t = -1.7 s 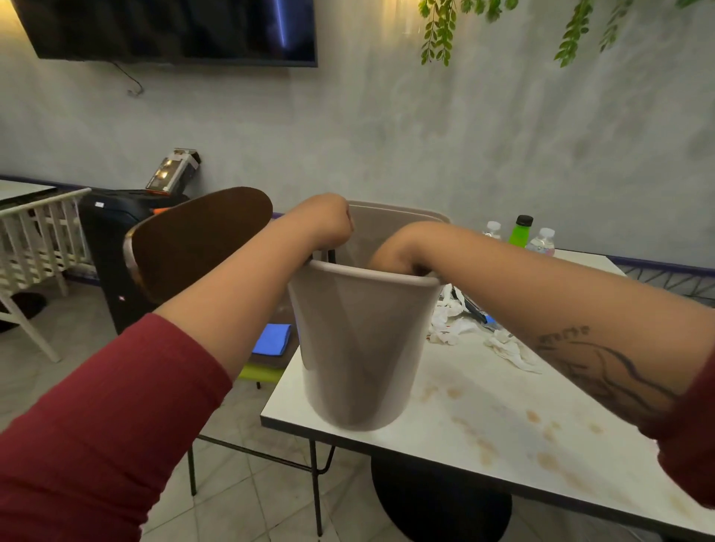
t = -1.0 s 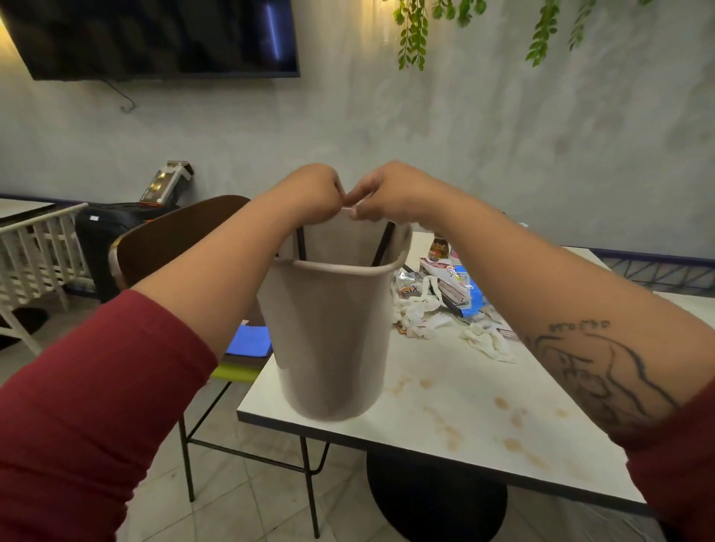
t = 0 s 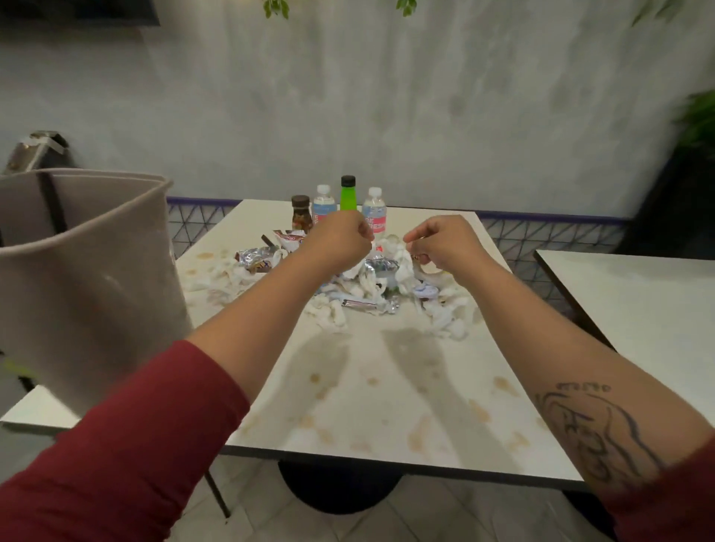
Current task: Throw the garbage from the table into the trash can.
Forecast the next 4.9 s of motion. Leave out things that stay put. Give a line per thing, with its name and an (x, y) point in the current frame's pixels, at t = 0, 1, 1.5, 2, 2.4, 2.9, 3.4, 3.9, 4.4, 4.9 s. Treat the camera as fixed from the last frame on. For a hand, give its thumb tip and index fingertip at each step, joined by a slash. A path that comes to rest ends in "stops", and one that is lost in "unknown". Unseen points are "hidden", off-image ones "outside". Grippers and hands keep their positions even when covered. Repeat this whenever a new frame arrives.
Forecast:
crumpled white tissue wad: (326, 313) (328, 310) (329, 301) (339, 288) (350, 289) (335, 306) hidden hidden hidden hidden
left hand: (359, 236)/(370, 236) (322, 312)/(320, 290) (308, 293)/(315, 285) (326, 284)/(333, 271) (342, 287)/(346, 286) (323, 273)/(349, 280) (327, 265)/(366, 284) (356, 305)/(350, 295) (353, 305)/(343, 306) (324, 297)/(339, 298)
right hand: (409, 249)/(407, 244) (336, 310)/(328, 292) (349, 284)/(340, 287) (336, 271)/(331, 276) (352, 259)/(347, 266) (327, 285)/(327, 287) (331, 281)/(332, 290) (399, 283)/(397, 295) (397, 289)/(407, 305) (372, 301)/(386, 300)

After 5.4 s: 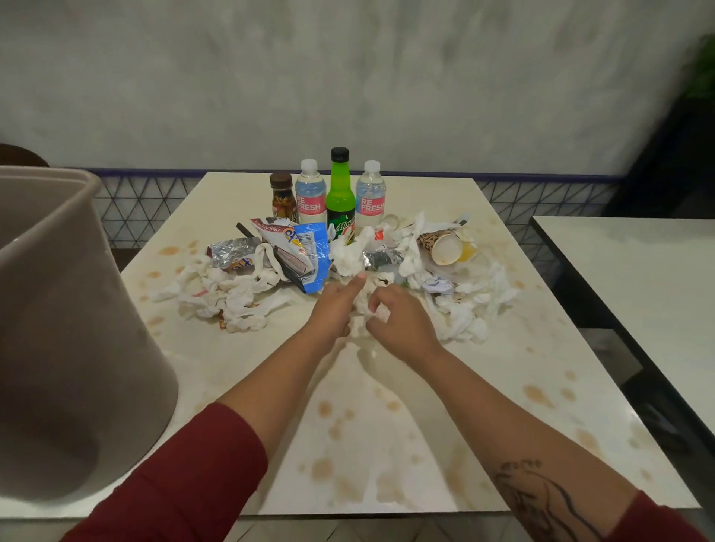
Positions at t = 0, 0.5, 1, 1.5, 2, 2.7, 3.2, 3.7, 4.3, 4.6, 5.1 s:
crumpled white tissue wad: (361, 313) (377, 297) (349, 291) (306, 279) (110, 168) (65, 256) stops
crumpled white napkins: (249, 307) (249, 307) (249, 307) (249, 307) (249, 307) (249, 307) (249, 307) (249, 307) (249, 307) (260, 301) (263, 303)
left hand: (365, 273)/(360, 293) (373, 274)/(371, 301) (335, 287)/(345, 279) (305, 263)/(312, 268) (23, 108)/(25, 95) outside outside (279, 213)/(288, 208) (303, 332)/(303, 322) (249, 329)/(254, 303) (260, 322)/(249, 308)
right hand: (370, 321)/(369, 313) (376, 316)/(389, 267) (350, 308)/(354, 303) (312, 298)/(304, 281) (50, 127)/(62, 142) outside outside (311, 232)/(296, 222) (329, 351)/(315, 337) (343, 349)/(331, 350) (355, 330)/(333, 325)

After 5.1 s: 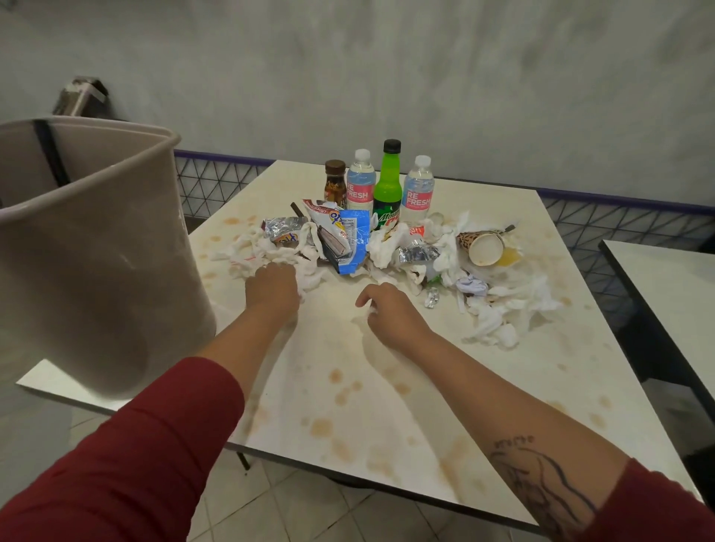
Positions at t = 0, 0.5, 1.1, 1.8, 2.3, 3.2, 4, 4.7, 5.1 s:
crumpled white napkins: (302, 276) (333, 258) (366, 268) (395, 299) (391, 296) (43, 82) (41, 206) stops
small orange and white sachet: hidden hidden (284, 288) (287, 270) (319, 279) hidden hidden hidden hidden
left hand: (295, 291)/(288, 277) (316, 269)/(326, 262) (362, 293)/(352, 297) (311, 295)/(310, 269) (311, 281)/(309, 278) (3, 80)/(35, 51) (38, 88)/(73, 91) (318, 178)/(324, 170) (286, 269)/(283, 252)
right hand: (378, 311)/(359, 304) (344, 280)/(346, 266) (360, 252)/(353, 269) (413, 251)/(395, 288) (380, 290)/(391, 285) outside/(37, 73) (91, 94)/(97, 105) (338, 200)/(332, 201) (332, 257)/(325, 253)

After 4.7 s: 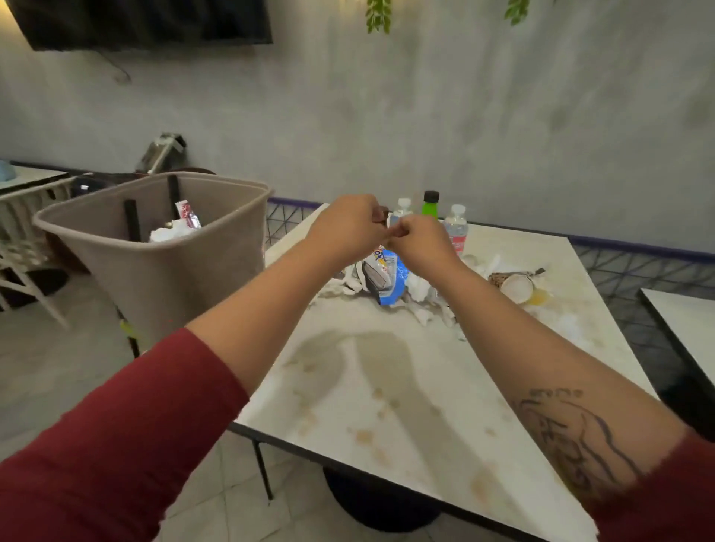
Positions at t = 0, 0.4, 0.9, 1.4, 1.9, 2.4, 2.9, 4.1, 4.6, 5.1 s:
bunch of stained white tissues: (337, 287) (337, 287) (328, 281) (324, 286) (364, 283) (393, 280) (402, 268) (419, 287) (339, 222) (168, 176)
left hand: (376, 222)/(379, 216) (337, 296)/(334, 281) (310, 301)/(307, 287) (317, 299)/(315, 294) (324, 290)/(326, 296) (337, 305)/(322, 307) (331, 278)/(340, 274) (427, 277)/(415, 268) (338, 188)/(315, 208) (141, 180)/(151, 189)
right hand: (388, 240)/(383, 240) (377, 287)/(371, 284) (349, 290)/(339, 275) (328, 299)/(328, 290) (374, 264)/(377, 264) (386, 263)/(400, 268) (401, 246)/(402, 242) (413, 260)/(409, 260) (333, 189)/(332, 200) (169, 151)/(187, 152)

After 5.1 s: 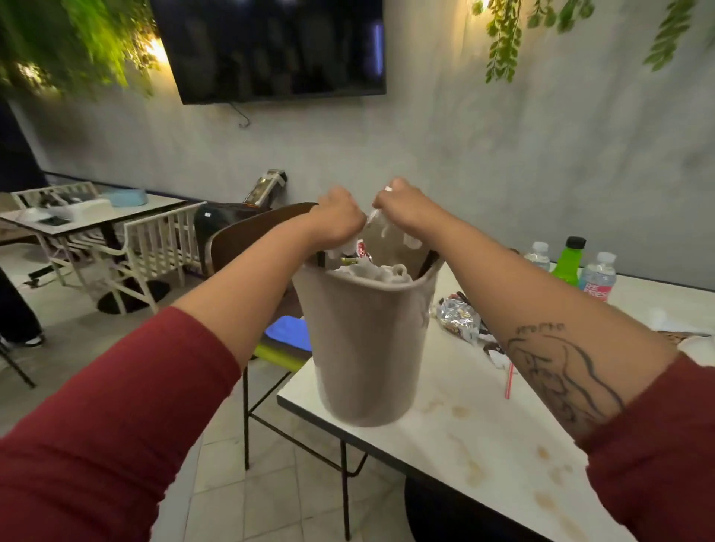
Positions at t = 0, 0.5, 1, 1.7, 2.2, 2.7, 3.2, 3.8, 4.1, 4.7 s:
bunch of stained white tissues: (380, 221) (366, 269) (382, 275) stops
red striped straw: (509, 380) (509, 380) (509, 380) (509, 380) (509, 380) (509, 380) (547, 380) (541, 349) (545, 352) (541, 327)
small white tissue piece: (496, 355) (496, 355) (496, 355) (496, 355) (496, 355) (497, 352) (512, 348) (505, 348) (502, 348) (496, 348)
left hand: (353, 224)/(356, 231) (349, 272)/(345, 270) (354, 254)/(355, 258) (555, 229)/(551, 229) (506, 333)/(505, 338) (493, 362)/(489, 350) (514, 367)/(506, 363) (508, 340)/(504, 327) (517, 359)/(499, 349) (500, 347)/(501, 338)
right hand: (373, 198)/(378, 198) (366, 279)/(366, 273) (377, 267)/(372, 264) (537, 266)/(534, 267) (544, 349)/(540, 352) (507, 353)/(519, 356) (529, 351)/(531, 357) (551, 358)/(562, 362) (555, 363)/(562, 368) (530, 335)/(535, 340)

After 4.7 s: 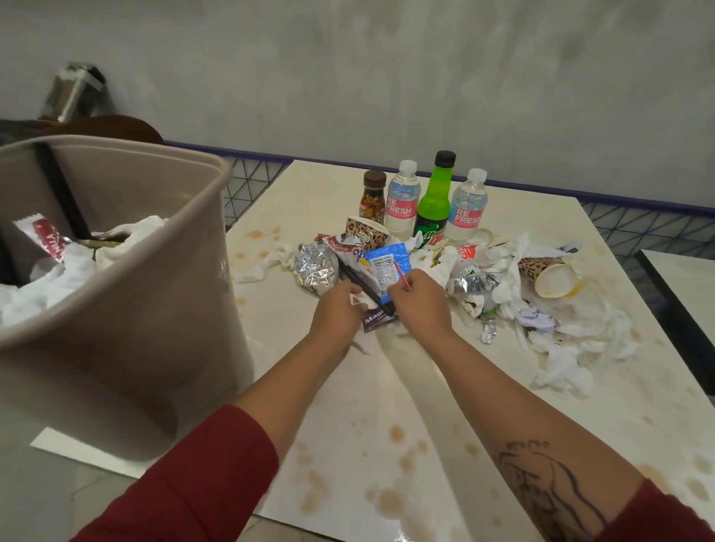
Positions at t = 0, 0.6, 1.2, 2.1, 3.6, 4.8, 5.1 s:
red striped straw: (402, 276) (419, 269) (439, 262) outside (88, 246) stops
thick black straw: (365, 287) (354, 286) (392, 257) (209, 8) (112, 209) stops
blue and white snack bag: (383, 269) (383, 269) (383, 269) (383, 269) (383, 269) (375, 274) (368, 267)
small white tissue piece: (361, 302) (345, 314) (300, 260) outside hidden hidden hidden
left hand: (362, 302)/(364, 290) (360, 305)/(347, 312) (366, 296)/(371, 298) outside (53, 154)/(76, 161) (339, 295)/(328, 268) (344, 284)/(315, 261)
right hand: (393, 285)/(398, 291) (376, 308)/(386, 302) (420, 253)/(421, 242) outside (102, 133)/(139, 126) (396, 282)/(390, 270) (367, 270)/(375, 248)

